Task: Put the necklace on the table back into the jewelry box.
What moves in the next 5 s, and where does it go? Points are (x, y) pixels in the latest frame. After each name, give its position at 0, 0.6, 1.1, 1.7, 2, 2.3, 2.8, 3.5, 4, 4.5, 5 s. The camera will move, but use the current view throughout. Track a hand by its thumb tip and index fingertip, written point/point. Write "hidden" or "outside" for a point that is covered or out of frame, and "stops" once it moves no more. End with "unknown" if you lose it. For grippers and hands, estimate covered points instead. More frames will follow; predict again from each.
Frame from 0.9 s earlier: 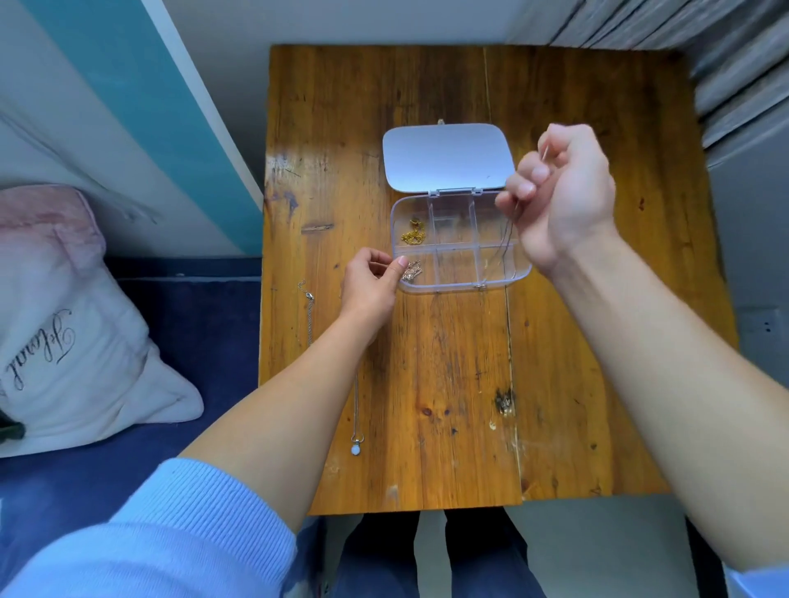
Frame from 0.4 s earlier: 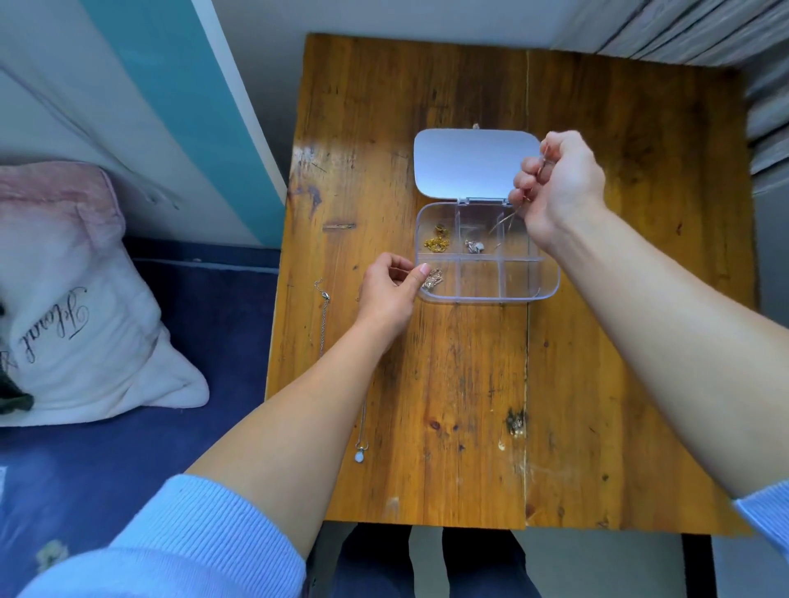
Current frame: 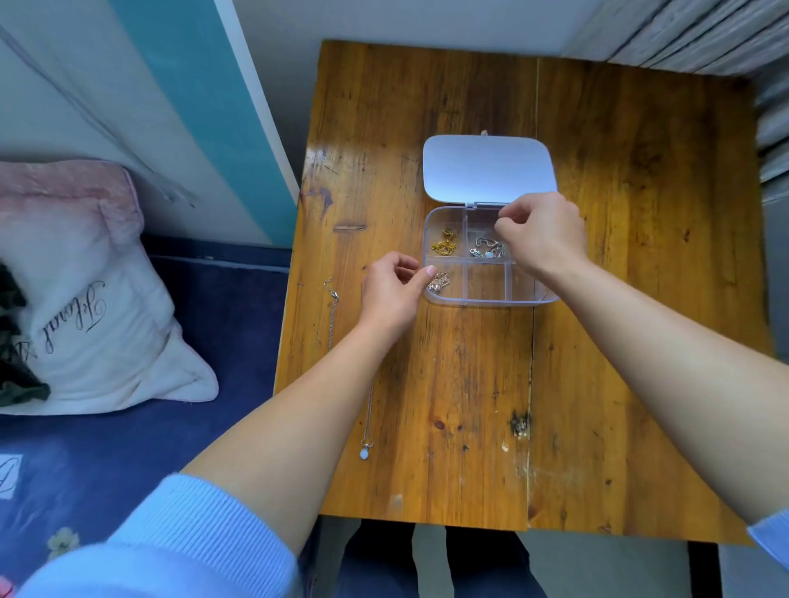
silver necklace with small charm: (332, 325) (327, 357) (406, 283) (507, 271) (494, 281) (482, 290) stops
silver necklace with white oval pendant: (369, 407) (369, 407) (369, 407) (369, 407) (369, 407) (369, 407) (384, 389) (379, 392) (558, 360) outside (783, 377)
left hand: (433, 263)/(419, 266) (336, 366)/(330, 370) (391, 266)/(395, 273) (501, 217)/(496, 225) (511, 264)/(511, 270) (457, 271)/(447, 281) (393, 298)/(370, 308) (367, 304)/(362, 308) (483, 273)/(491, 265) (704, 282)/(725, 286) (721, 290)/(718, 281)
right hand: (503, 219)/(497, 219) (467, 312)/(472, 285) (502, 293)/(498, 284) (574, 274)/(553, 294) (573, 272)/(552, 291) (574, 274)/(551, 293) (439, 407)/(441, 396) (386, 461)/(396, 465) (547, 426)/(542, 416) (742, 437)/(737, 437) (713, 445)/(724, 444)

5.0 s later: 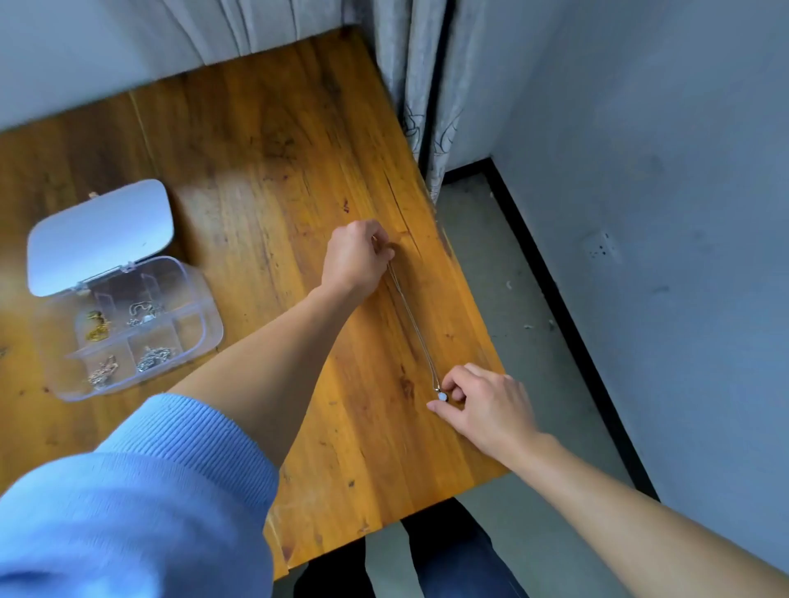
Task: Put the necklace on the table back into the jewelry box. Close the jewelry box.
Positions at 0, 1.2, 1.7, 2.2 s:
silver necklace with white oval pendant: (415, 327) (323, 303) stops
clear jewelry box with white lid: (131, 324) (128, 314) (148, 320) (140, 321)
left hand: (385, 248)/(384, 240) (46, 343)/(68, 339) (10, 336)/(73, 338) (77, 316)/(30, 287)
right hand: (426, 403)/(444, 393) (136, 223)/(117, 208) (204, 316)/(167, 268) (226, 314)/(164, 266)

